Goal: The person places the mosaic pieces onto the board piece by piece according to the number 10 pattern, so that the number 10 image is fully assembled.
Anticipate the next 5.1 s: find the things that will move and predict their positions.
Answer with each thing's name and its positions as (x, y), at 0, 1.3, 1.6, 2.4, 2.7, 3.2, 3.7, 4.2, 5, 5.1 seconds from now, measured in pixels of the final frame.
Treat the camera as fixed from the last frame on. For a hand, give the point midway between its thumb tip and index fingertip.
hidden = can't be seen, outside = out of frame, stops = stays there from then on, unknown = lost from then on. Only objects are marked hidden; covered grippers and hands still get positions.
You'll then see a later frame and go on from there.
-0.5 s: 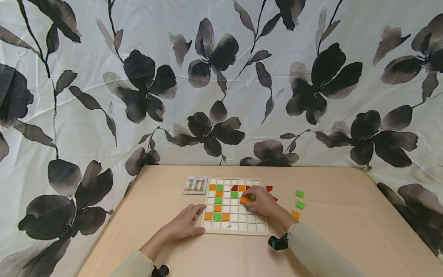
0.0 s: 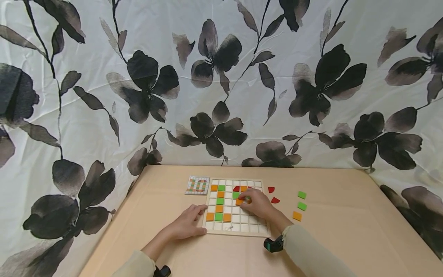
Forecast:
green square tile: (302, 206) (302, 206) (302, 206) (302, 206) (302, 206) (302, 206) (303, 205) (299, 204) (279, 205) (276, 205)
right hand: (237, 204) (246, 202) (255, 202) (274, 204) (281, 204) (294, 205) (302, 207) (298, 206) (278, 208) (275, 208)

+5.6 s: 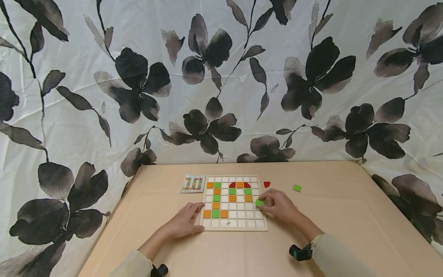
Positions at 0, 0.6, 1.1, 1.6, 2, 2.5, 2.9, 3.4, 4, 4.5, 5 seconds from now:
green square tile: (260, 203) (251, 206) stops
right hand: (258, 206) (249, 208) (247, 208) (250, 207) (259, 206) (274, 202) (287, 198) (293, 195) stops

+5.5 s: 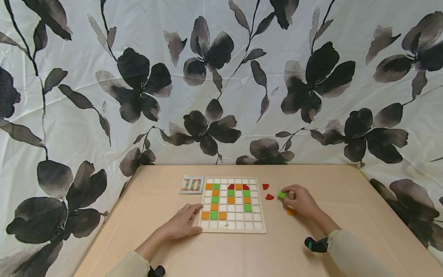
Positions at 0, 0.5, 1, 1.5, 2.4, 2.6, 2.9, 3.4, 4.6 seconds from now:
green square tile: (282, 195) (268, 197) (256, 201) (246, 205) (234, 208) (233, 209) stops
right hand: (282, 197) (269, 199) (256, 204) (246, 207) (233, 210) (232, 211) (231, 211) (230, 211) (253, 204)

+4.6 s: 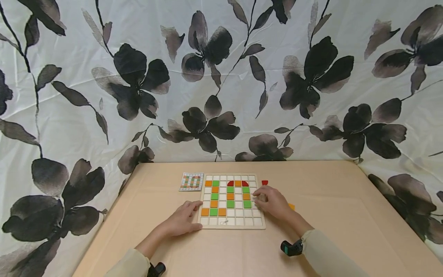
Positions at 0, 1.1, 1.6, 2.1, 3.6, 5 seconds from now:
red quarter-circle tile: hidden (269, 192) (269, 193) (267, 196) (248, 212) (247, 211)
right hand: (252, 201) (265, 195) (266, 196) (263, 199) (246, 213) (247, 212)

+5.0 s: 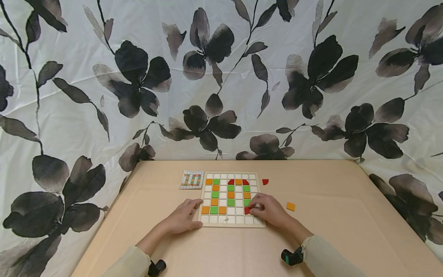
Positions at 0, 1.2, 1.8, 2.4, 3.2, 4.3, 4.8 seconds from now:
red quarter-circle tile: (265, 182) (265, 182) (265, 182) (265, 182) (264, 184) (263, 187) (257, 192)
right hand: (247, 212) (256, 200) (261, 194) (264, 186) (262, 186) (263, 190) (256, 196)

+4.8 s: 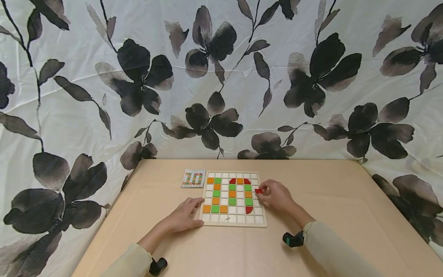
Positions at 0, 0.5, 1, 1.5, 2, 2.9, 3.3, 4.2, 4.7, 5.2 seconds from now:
red quarter-circle tile: (259, 191) (247, 200) (237, 207) (233, 208) stops
right hand: (257, 194) (246, 204) (236, 211) (232, 212) (231, 213) (239, 207) (247, 207) (268, 207) (279, 207) (290, 208)

